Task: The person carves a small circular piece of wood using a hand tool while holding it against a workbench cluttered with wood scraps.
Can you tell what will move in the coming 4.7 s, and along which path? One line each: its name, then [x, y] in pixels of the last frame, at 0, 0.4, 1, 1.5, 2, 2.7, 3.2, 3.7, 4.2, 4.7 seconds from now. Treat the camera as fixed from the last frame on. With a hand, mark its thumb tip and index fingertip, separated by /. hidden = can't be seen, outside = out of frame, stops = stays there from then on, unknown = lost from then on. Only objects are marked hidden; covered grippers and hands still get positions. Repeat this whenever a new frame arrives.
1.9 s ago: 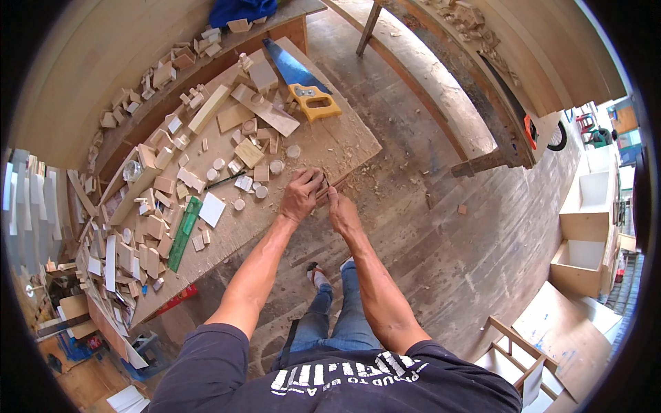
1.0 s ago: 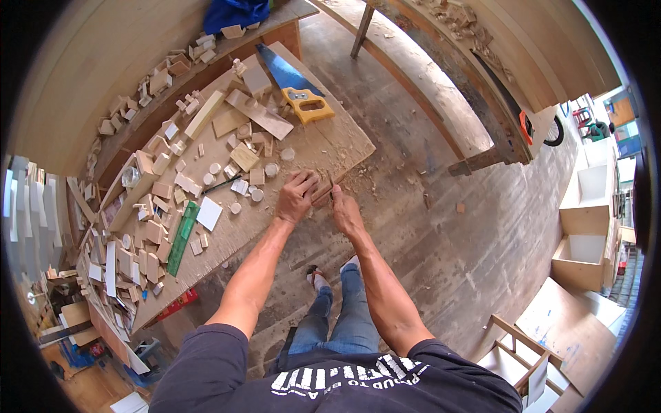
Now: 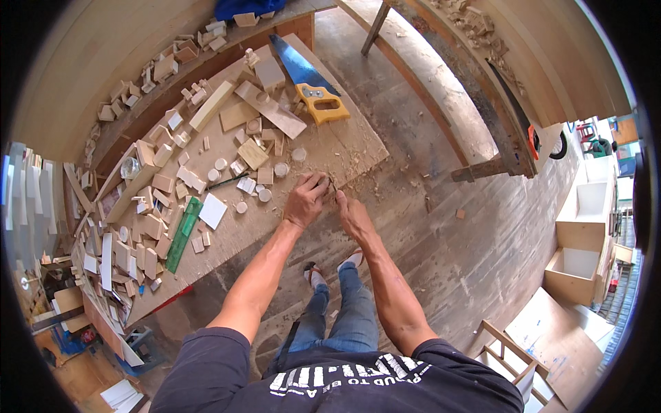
left hand: [323, 191]/[327, 181] [325, 192]/[328, 181] [324, 192]/[329, 181] [324, 188]/[326, 178] [322, 189]/[326, 179] [324, 189]/[326, 179] [323, 187]/[322, 178] [325, 188]/[326, 178] [319, 184]/[317, 168] [320, 189]/[324, 179]
right hand: [341, 191]/[339, 206] [340, 189]/[342, 204] [337, 189]/[337, 206] [341, 193]/[331, 204] [335, 191]/[328, 204] [338, 193]/[333, 212] [336, 195]/[330, 208] [336, 190]/[330, 204] [345, 196]/[340, 220] [335, 193]/[328, 211]

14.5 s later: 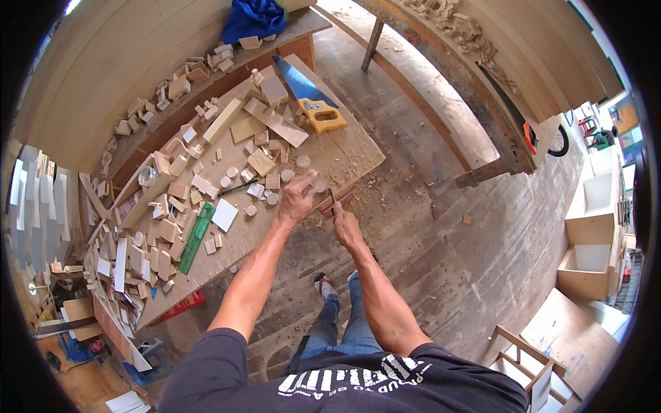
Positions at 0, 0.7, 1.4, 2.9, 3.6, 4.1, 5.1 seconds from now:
right hand: [338, 199]/[334, 219] [331, 194]/[330, 208] [333, 193]/[331, 213] [333, 193]/[334, 205] [333, 193]/[329, 217] [336, 200]/[331, 218] [334, 193]/[328, 211]

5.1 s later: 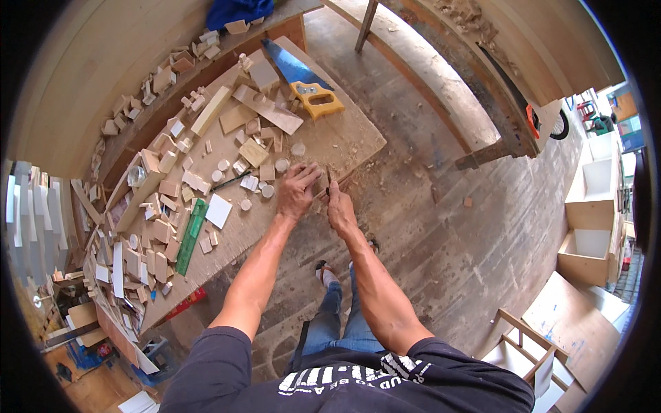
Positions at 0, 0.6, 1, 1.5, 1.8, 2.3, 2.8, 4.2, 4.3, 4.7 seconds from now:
right hand: [333, 180]/[326, 199] [327, 182]/[325, 201] [342, 187]/[335, 210] [331, 182]/[325, 204] [328, 183]/[324, 202] [335, 186]/[332, 206] [326, 174]/[334, 192] [331, 179]/[337, 197] stops

